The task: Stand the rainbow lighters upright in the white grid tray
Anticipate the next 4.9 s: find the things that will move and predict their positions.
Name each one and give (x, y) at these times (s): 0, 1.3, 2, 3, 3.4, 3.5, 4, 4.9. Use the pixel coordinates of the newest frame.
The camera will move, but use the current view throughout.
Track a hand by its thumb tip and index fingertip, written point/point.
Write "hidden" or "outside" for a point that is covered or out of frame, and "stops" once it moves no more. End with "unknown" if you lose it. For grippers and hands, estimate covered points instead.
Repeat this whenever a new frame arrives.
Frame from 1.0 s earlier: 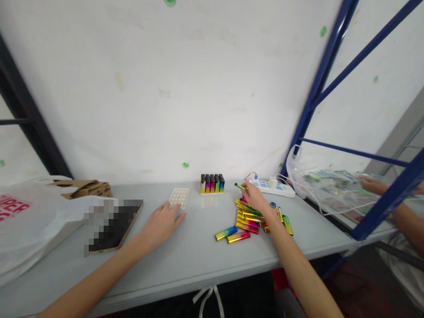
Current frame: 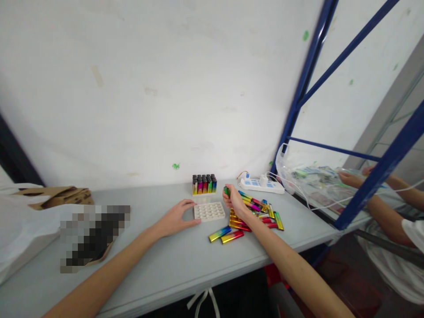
green-gold lighter: (227, 192) (190, 202) (185, 203) stops
gold lighter: hidden hidden hidden (226, 184) (226, 187) (225, 187) (218, 189) (202, 200)
right hand: (225, 184)/(229, 197) (194, 201)/(196, 196) (211, 196)/(210, 192) (227, 181)/(225, 185) (220, 185)/(225, 188) (221, 183)/(225, 190) (217, 181)/(222, 196) (201, 199)/(201, 202)

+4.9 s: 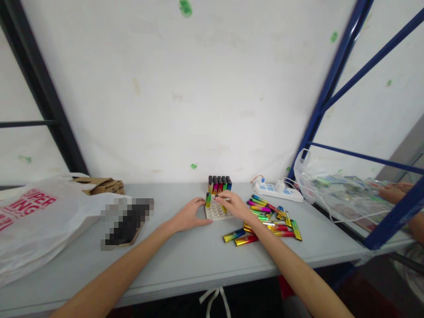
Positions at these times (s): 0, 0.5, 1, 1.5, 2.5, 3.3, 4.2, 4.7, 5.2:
gold lighter: (219, 200) (213, 203) (210, 202) (206, 201) (206, 201) (206, 201) (206, 201) (206, 201) hidden
blue-gold lighter: (233, 235) (233, 235) (233, 235) (234, 235) (234, 184) (225, 196) (212, 199) (209, 202) (207, 204)
right hand: (217, 198)/(217, 202) (212, 199)/(215, 204) (208, 203)/(215, 205) (244, 244)/(234, 234) (234, 174)/(234, 181) (223, 189)/(226, 201) (211, 197)/(211, 198) (209, 201)/(209, 200) (208, 204)/(209, 201)

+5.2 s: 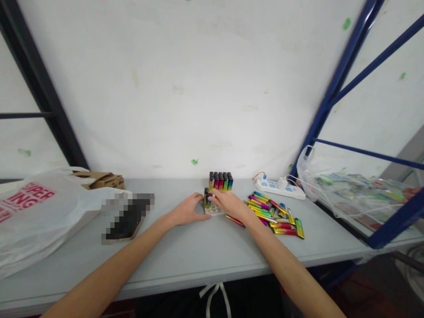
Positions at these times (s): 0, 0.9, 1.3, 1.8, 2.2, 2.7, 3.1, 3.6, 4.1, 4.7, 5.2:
red-gold lighter: (235, 220) (229, 206) (226, 185) (230, 189) (230, 191) (229, 192) (228, 190) (218, 199) (212, 206) stops
right hand: (209, 200)/(209, 197) (232, 208)/(229, 205) (227, 180)/(223, 177) (227, 179)/(229, 193) (229, 185)/(232, 196) (227, 185)/(231, 197) (229, 180)/(225, 193) (215, 194)/(217, 195) (210, 209)/(214, 209) (255, 202)/(255, 202) (252, 197)/(252, 199)

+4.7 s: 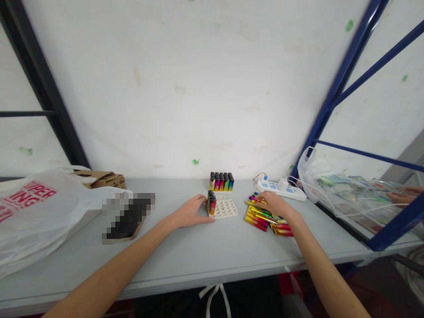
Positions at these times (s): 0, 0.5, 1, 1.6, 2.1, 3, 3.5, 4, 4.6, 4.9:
magenta-gold lighter: (255, 197) (253, 198) (231, 181) (228, 194) (230, 194) (223, 194) (214, 208) stops
right hand: (255, 202)/(256, 202) (252, 198)/(253, 200) (231, 176)/(224, 177) (224, 185)/(226, 197) (228, 183)/(232, 199) (218, 194)/(218, 195) (215, 202)/(217, 206) (213, 205)/(218, 209) (245, 202)/(248, 201) (246, 199)/(248, 200)

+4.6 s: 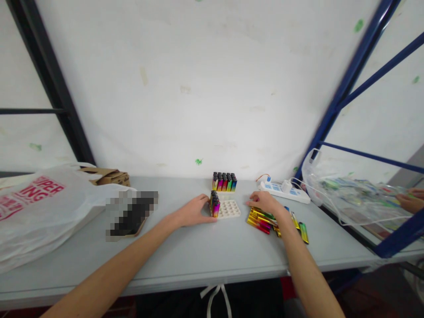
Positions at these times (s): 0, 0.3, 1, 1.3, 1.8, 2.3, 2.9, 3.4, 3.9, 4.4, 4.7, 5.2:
green-gold lighter: (254, 206) (254, 202) (239, 192) (236, 185) (240, 187) (242, 193) (235, 192) (225, 196) (220, 199) stops
magenta-gold lighter: hidden hidden hidden hidden hidden hidden hidden hidden (265, 202) (260, 199) (257, 198) (243, 188)
green-gold lighter: hidden hidden hidden hidden hidden hidden hidden hidden hidden hidden (254, 195) (246, 200)
blue-gold lighter: hidden hidden hidden hidden hidden hidden hidden hidden hidden hidden (253, 198) (240, 205)
right hand: (248, 203)/(251, 202) (249, 200)/(251, 201) (244, 183)/(242, 184) (240, 189)/(245, 187) (236, 188)/(235, 193) (240, 185)/(243, 198) (235, 185)/(230, 196) (225, 194)/(225, 195) (219, 205)/(215, 196) (256, 196)/(258, 192) (252, 200)/(251, 193) (240, 189)/(237, 190)

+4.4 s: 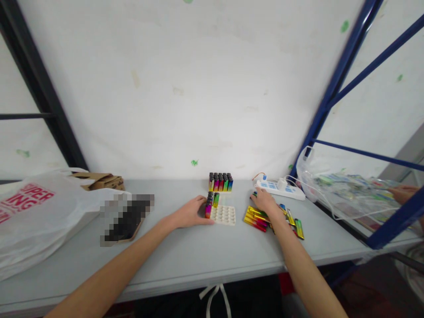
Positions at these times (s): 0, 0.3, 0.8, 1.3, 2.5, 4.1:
magenta-gold lighter: (256, 198) (253, 197) (238, 187) (237, 192) (219, 204) (215, 203)
green-gold lighter: hidden (249, 194) (241, 199) (241, 199) (241, 199) hidden
blue-gold lighter: hidden (249, 197) (235, 205) stops
right hand: (252, 195)/(254, 190) (248, 199)/(247, 192) (236, 189)/(233, 190) (228, 188)/(235, 199) (219, 198)/(223, 205) unknown

